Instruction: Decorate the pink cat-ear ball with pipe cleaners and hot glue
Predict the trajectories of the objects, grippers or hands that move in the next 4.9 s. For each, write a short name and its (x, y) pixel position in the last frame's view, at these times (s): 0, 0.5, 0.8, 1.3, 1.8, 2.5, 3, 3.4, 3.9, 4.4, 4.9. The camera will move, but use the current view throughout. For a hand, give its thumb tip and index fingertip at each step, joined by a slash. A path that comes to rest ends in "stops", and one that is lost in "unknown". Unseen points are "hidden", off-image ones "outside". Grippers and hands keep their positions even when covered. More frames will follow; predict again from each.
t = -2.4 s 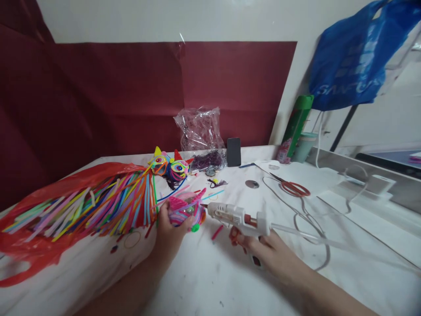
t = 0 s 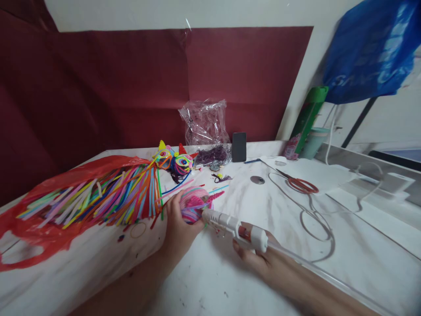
white hot glue gun: (234, 228) (232, 230) (233, 229) (232, 228) (233, 228) (244, 215) (244, 214) (244, 215) (234, 228) stops
right hand: (236, 245)/(240, 252) (236, 244)/(243, 253) (236, 243)/(244, 251) (236, 243)/(244, 252) (236, 243)/(244, 250) (242, 231)/(240, 238) (242, 229)/(240, 239) (242, 232)/(244, 243) (238, 245)/(240, 252) stops

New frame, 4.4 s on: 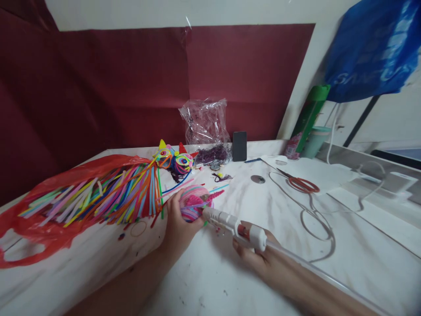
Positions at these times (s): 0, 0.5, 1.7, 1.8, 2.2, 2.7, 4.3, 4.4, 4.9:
white hot glue gun: (233, 226) (232, 227) (262, 197) stops
short pink pipe cleaner: (221, 225) (221, 225) (221, 225) (221, 225) (223, 220) (220, 219) (210, 205) stops
left hand: (202, 212)/(185, 190) (201, 212)/(185, 190) (191, 202)/(179, 188) (192, 203)/(181, 189) (194, 204)/(184, 190) (197, 207)/(179, 188) unknown
right hand: (236, 243)/(242, 249) (236, 244)/(239, 250) (278, 196)/(272, 198) (259, 198)/(252, 198) (229, 218)/(225, 223) (224, 218)/(226, 220) (216, 203)/(217, 205) (215, 204)/(216, 206) (216, 206)/(217, 213)

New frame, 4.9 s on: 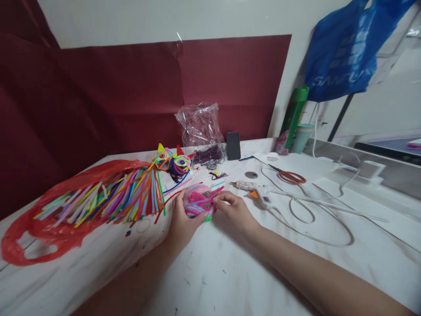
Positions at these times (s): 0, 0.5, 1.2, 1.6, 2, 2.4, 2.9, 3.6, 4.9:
pink cat-ear ball: (198, 203) (200, 204) (200, 205) (202, 204) (202, 205) (204, 205) (206, 210) (205, 214) (206, 214)
left hand: (204, 211)/(186, 189) (203, 208)/(190, 191) (198, 205)/(188, 190) (201, 205)/(189, 189) (200, 203)/(192, 187) (199, 204)/(194, 186) (201, 205)/(198, 190) (200, 210)/(197, 198) (200, 208)/(197, 194)
right hand: (212, 199)/(214, 206) (213, 200)/(214, 206) (210, 204)/(218, 204) (213, 202)/(219, 204) (212, 201)/(219, 204) (213, 202)/(222, 206) (215, 204)/(225, 205) (213, 206)/(211, 203) (213, 206)/(211, 201)

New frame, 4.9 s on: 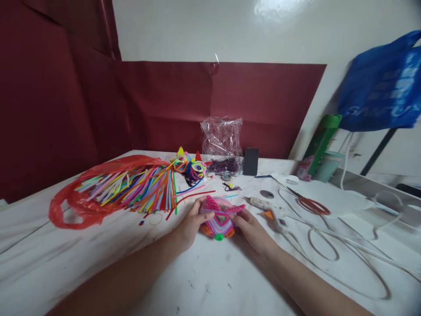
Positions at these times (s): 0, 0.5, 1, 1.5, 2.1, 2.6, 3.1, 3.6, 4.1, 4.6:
pink cat-ear ball: (219, 219) (220, 220) (219, 220) (219, 220) (218, 218) (219, 215) (218, 204) (218, 206) (220, 207) (221, 209)
left hand: (214, 212)/(212, 199) (214, 214)/(211, 200) (215, 215)/(211, 202) (214, 214)/(212, 201) (215, 211)/(213, 200) (216, 208)/(213, 197) (215, 199)/(213, 186) (216, 200)/(214, 186) (217, 203)/(210, 188) (214, 204)/(211, 190)
right hand: (228, 212)/(224, 208) (227, 212)/(224, 208) (227, 213)/(223, 209) (227, 213)/(223, 210) (228, 212)/(225, 206) (228, 209)/(225, 205) (225, 200)/(226, 199) (228, 202)/(228, 199) (230, 203)/(226, 196) (229, 205)/(226, 198)

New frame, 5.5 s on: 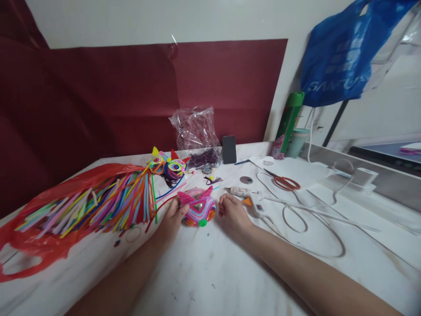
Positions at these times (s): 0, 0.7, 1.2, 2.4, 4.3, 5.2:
pink cat-ear ball: (198, 208) (196, 208) (197, 207) (197, 207) (210, 198) (197, 205)
right hand: (218, 200)/(221, 204) (208, 204)/(206, 199) (209, 205)/(207, 201) (209, 207)/(208, 202) (216, 195)/(214, 191) (204, 208)/(206, 197)

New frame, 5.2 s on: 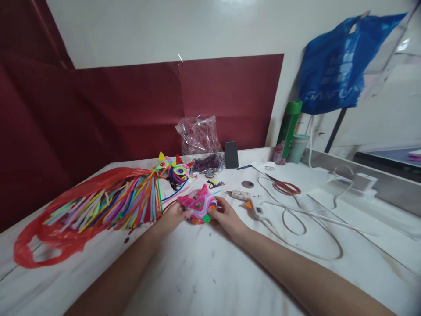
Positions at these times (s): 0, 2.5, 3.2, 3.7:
left hand: (196, 211)/(197, 199) (197, 210)/(195, 204) (201, 217)/(192, 198) (203, 217)/(194, 197)

